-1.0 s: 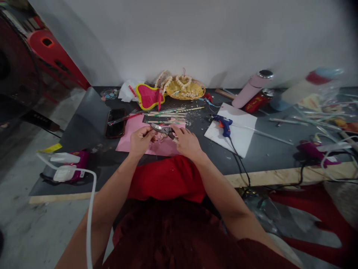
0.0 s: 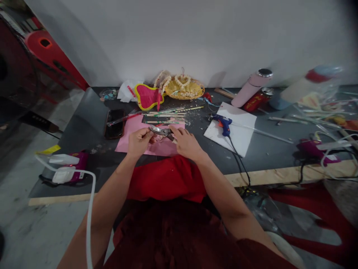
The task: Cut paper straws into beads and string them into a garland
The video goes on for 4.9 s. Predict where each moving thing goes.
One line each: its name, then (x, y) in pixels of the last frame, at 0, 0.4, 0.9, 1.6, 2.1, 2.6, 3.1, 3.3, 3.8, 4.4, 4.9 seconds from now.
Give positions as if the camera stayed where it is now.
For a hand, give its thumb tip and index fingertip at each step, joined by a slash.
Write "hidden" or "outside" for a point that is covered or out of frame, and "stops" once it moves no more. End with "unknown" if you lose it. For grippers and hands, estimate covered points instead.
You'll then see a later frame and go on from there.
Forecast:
metal cutters with red and black handles: (164, 133) (165, 133) (165, 132) (164, 133) (164, 134) (184, 124) (187, 124) (188, 127) stops
short patterned paper straw piece: (151, 130) (151, 130) (151, 130) (151, 130) (152, 131) (155, 129) (155, 130) (154, 130) (156, 133) (155, 131) (160, 133)
left hand: (153, 132)/(156, 135) (153, 131)/(155, 136) (154, 131)/(156, 136) (154, 131)/(156, 136) (155, 131)/(156, 136) (157, 132)/(158, 136) (157, 132)/(157, 135) (157, 132)/(158, 136) (157, 134)/(160, 136) (156, 132)/(159, 131) (161, 134)/(162, 134)
right hand: (177, 141)/(170, 127) (176, 139)/(170, 129) (177, 141)/(170, 126) (176, 142)/(170, 128) (174, 141)/(169, 130) (181, 133)/(187, 120) (188, 132)/(189, 122) (181, 127)/(179, 117) (160, 104)/(155, 99) (160, 100)/(158, 101) (162, 132)/(162, 133)

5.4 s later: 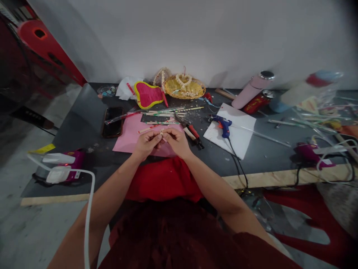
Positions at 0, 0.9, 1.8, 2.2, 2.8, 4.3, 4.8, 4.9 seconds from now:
right hand: (164, 134)/(161, 134) (165, 134)/(163, 136) (165, 133)/(165, 137) (165, 134)/(164, 137) (167, 134)/(164, 137) (165, 133)/(168, 138) stops

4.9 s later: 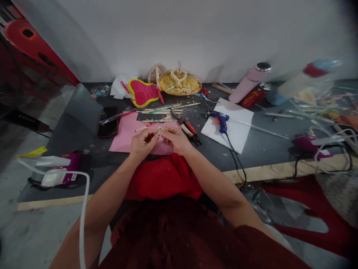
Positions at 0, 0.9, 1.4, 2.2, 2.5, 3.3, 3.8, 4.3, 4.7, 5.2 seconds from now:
short patterned paper straw piece: (159, 132) (158, 132) (158, 131) (159, 132) (158, 132) (158, 132) (158, 132) (151, 130) stops
left hand: (157, 136)/(158, 134) (157, 136)/(158, 136) (156, 136)/(157, 136) (157, 136)/(157, 136) (157, 136)/(157, 136) (157, 136)/(157, 136) (156, 136)/(158, 136) (153, 132)/(153, 133) stops
right hand: (161, 131)/(164, 136) (160, 131)/(162, 136) (160, 131)/(161, 136) (161, 131)/(162, 135) (161, 130)/(161, 136) (160, 134)/(160, 135) (159, 135)/(160, 135) (169, 131)/(165, 128) (174, 127)/(169, 122) (184, 127)/(187, 124)

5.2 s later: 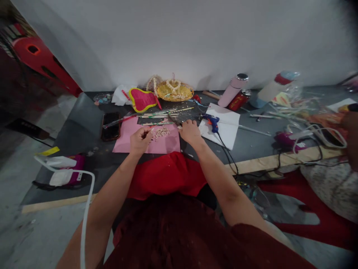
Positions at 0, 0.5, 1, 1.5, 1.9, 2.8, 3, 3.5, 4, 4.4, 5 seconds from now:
metal cutters with red and black handles: (181, 124) (177, 116) (173, 117) (161, 127) (161, 128) (162, 130) stops
left hand: (152, 133)/(152, 134) (150, 129)/(150, 131) (149, 127)/(149, 128) (148, 126)/(148, 127) (151, 129)/(152, 130) (152, 129)/(152, 132) stops
right hand: (180, 129)/(183, 127) (176, 125)/(177, 123) (177, 136)/(170, 125) (173, 142)/(166, 134) (174, 143)/(167, 136) (171, 140)/(165, 128) (172, 140)/(165, 127) (170, 140)/(165, 128) (172, 141)/(164, 126) (169, 139)/(165, 128) (173, 140)/(164, 127)

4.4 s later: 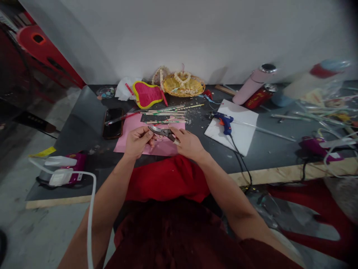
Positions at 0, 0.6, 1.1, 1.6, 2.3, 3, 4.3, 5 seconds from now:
metal cutters with red and black handles: (165, 133) (165, 133) (165, 132) (165, 133) (183, 125) hidden (185, 130) (185, 130)
short patterned paper straw piece: (151, 130) (152, 130) (151, 129) (151, 130) (153, 128) (152, 128) (160, 133) (160, 136)
left hand: (154, 132)/(154, 135) (154, 133)/(155, 136) (153, 130)/(154, 131) (154, 132)/(154, 137) (155, 130)/(155, 130) (155, 130)/(153, 128) (160, 134)/(161, 136) (162, 136)/(162, 140)
right hand: (174, 140)/(170, 128) (178, 142)/(169, 127) (176, 142)/(170, 128) (178, 142)/(169, 127) (181, 133)/(186, 120) (167, 113)/(162, 110) (161, 130)/(161, 132) (162, 134)/(159, 135)

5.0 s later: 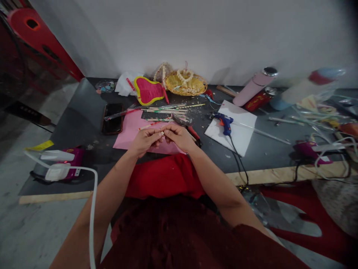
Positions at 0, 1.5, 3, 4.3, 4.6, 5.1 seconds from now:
left hand: (164, 133)/(164, 138) (161, 131)/(162, 127) (164, 135)/(160, 128) (163, 132)/(162, 136) (164, 134)/(164, 137) (165, 135)/(166, 137)

